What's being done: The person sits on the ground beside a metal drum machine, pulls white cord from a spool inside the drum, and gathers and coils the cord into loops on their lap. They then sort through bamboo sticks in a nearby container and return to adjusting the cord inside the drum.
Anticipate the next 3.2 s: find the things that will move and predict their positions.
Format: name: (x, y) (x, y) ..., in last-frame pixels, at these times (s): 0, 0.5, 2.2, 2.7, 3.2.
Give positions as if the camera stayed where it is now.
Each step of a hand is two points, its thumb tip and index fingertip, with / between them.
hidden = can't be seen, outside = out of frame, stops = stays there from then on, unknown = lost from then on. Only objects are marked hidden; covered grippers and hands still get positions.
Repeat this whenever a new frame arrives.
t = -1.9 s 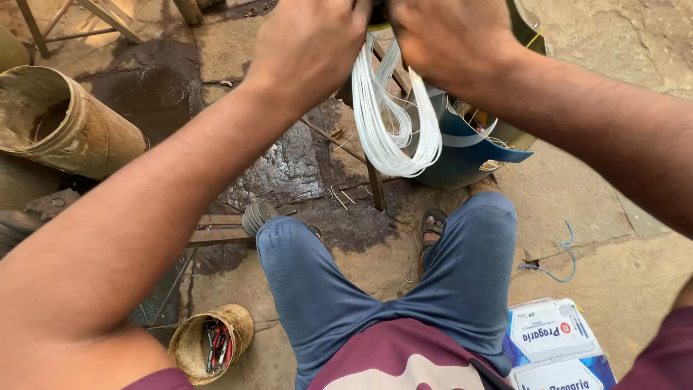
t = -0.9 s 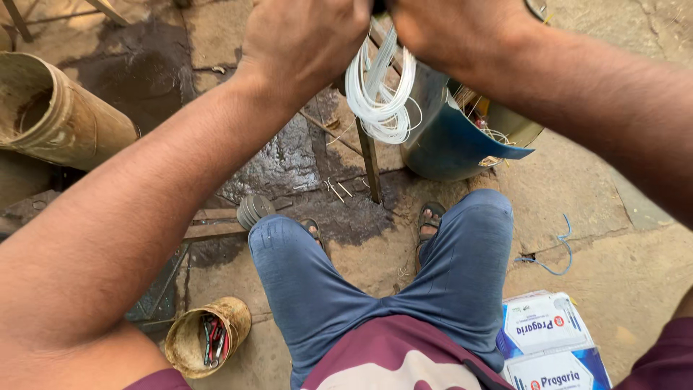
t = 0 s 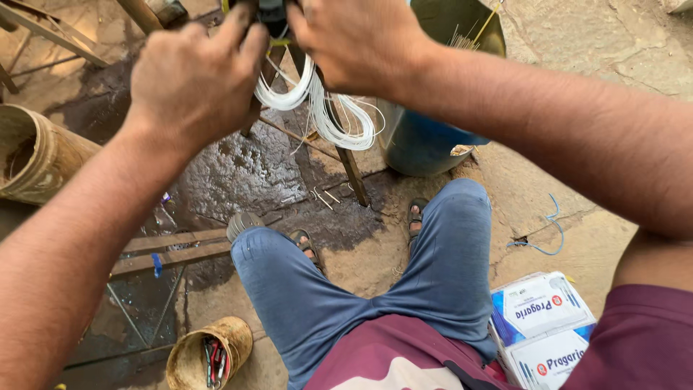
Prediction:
white cord coil: (323, 106) (336, 103) stops
left hand: (245, 45)/(241, 38) (253, 20)/(241, 31) (252, 17)/(250, 26) outside/(257, 5) (262, 53)/(248, 31)
right hand: (311, 28)/(320, 12) (312, 27)/(329, 29) (320, 22)/(325, 20) (309, 9)/(313, 11) (320, 1)/(327, 8)

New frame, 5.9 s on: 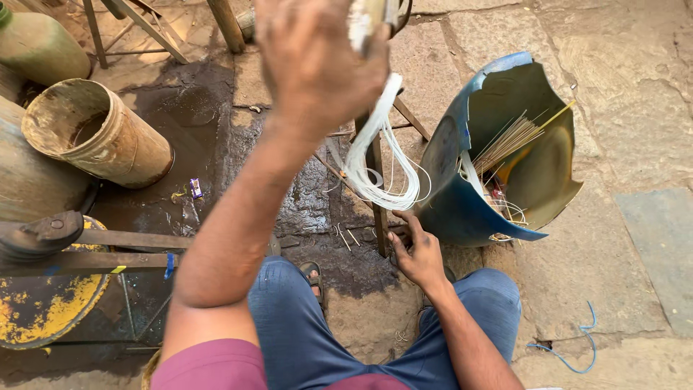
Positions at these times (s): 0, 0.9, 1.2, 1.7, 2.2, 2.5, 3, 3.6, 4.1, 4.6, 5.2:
white cord coil: (377, 157) hidden hidden (297, 89) (317, 86) stops
hollow metal cylinder drum: (368, 19) hidden hidden (411, 67) (371, 76) (347, 98) stops
long white plastic strip: hidden hidden hidden (390, 217) (332, 209) (332, 209) (367, 242) (353, 259) (353, 301) (325, 294) (349, 350)
long white plastic strip: hidden hidden hidden (389, 206) (329, 205) (351, 238) (359, 224) (311, 222) (268, 226) (297, 222) (334, 217)
right hand: (390, 235)/(396, 211) (387, 229)/(391, 211) (380, 241)/(383, 224) (461, 313)/(455, 300) (388, 45)/(389, 28) (419, 81)/(419, 67) (400, 44)/(417, 48) (402, 85)/(420, 102) (358, 73)/(365, 62) unknown

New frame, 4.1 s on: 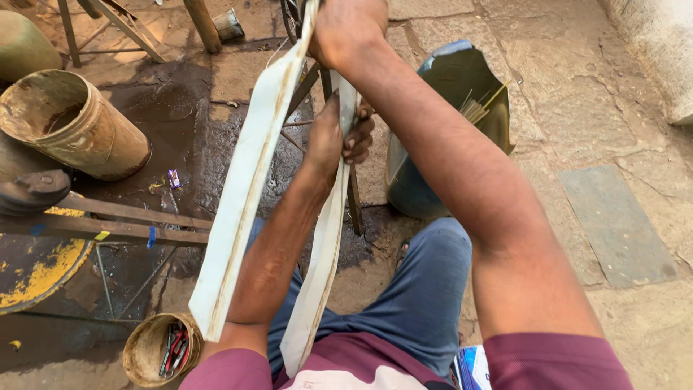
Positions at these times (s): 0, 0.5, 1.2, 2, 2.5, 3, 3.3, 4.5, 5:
long white plastic strip: (326, 233) (301, 229) (327, 310) stops
long white plastic strip: (249, 173) (275, 170) (307, 167) (317, 205) (227, 291) hidden hidden hidden hidden
left hand: (336, 88)/(360, 118) (310, 209)/(314, 231) (313, 316)/(300, 328) (311, 72)/(320, 97) outside (259, 381)/outside (241, 347)/(231, 355) (297, 50)/(270, 43) unknown

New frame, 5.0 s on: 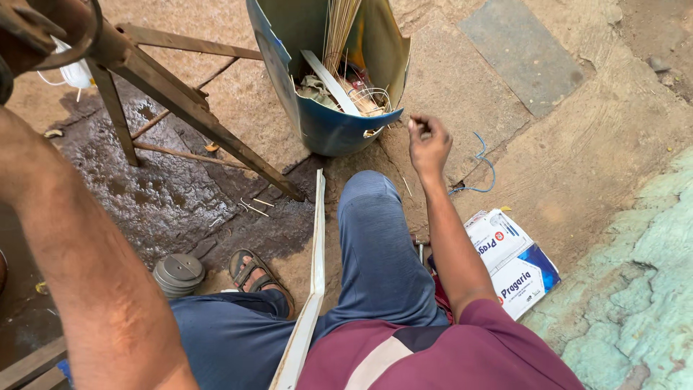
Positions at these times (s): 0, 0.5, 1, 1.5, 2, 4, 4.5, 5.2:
thin bamboo stick: hidden hidden (473, 141) (413, 134) (354, 170) hidden hidden hidden
right hand: (408, 121)/(411, 116) (389, 97)/(398, 92) (649, 85)/(636, 88) (546, 156)/(538, 138) (182, 125)/(182, 109) (63, 70)/(60, 51) (49, 24)/(66, 24) unknown

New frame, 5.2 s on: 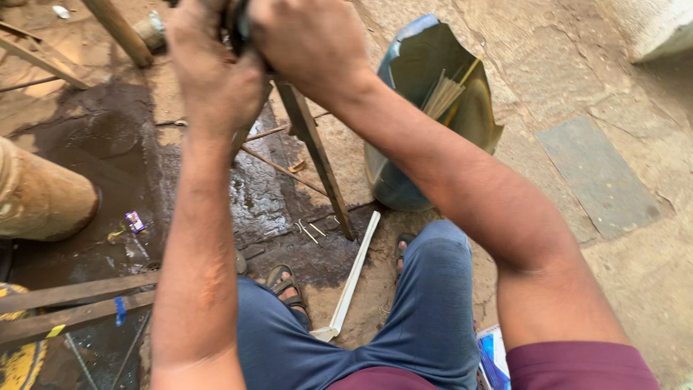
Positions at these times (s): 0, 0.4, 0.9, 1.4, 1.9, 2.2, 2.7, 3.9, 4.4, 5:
left hand: (247, 30)/(259, 1) (257, 29)/outside (280, 26)/outside outside (339, 3)/(337, 3) (262, 1)/outside (321, 77)/(284, 41) (287, 89)/(247, 42) (293, 83)/(258, 35) (296, 80)/(261, 39)

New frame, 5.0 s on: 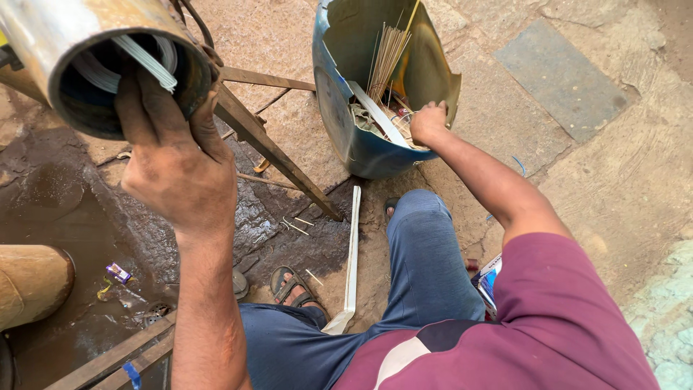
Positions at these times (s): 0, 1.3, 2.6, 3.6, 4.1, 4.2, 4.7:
broken blue plastic bin: (384, 89) (384, 89) (384, 89) (399, 108) (408, 144) stops
left hand: (207, 109)/(145, 74) (208, 112)/(144, 65) (205, 120)/(137, 76) (192, 118)/(150, 74) unknown
right hand: (418, 127)/(421, 120) (414, 139)/(407, 134) (428, 138)/(425, 123) (416, 184)/(420, 185) (433, 232)/(434, 228) stops

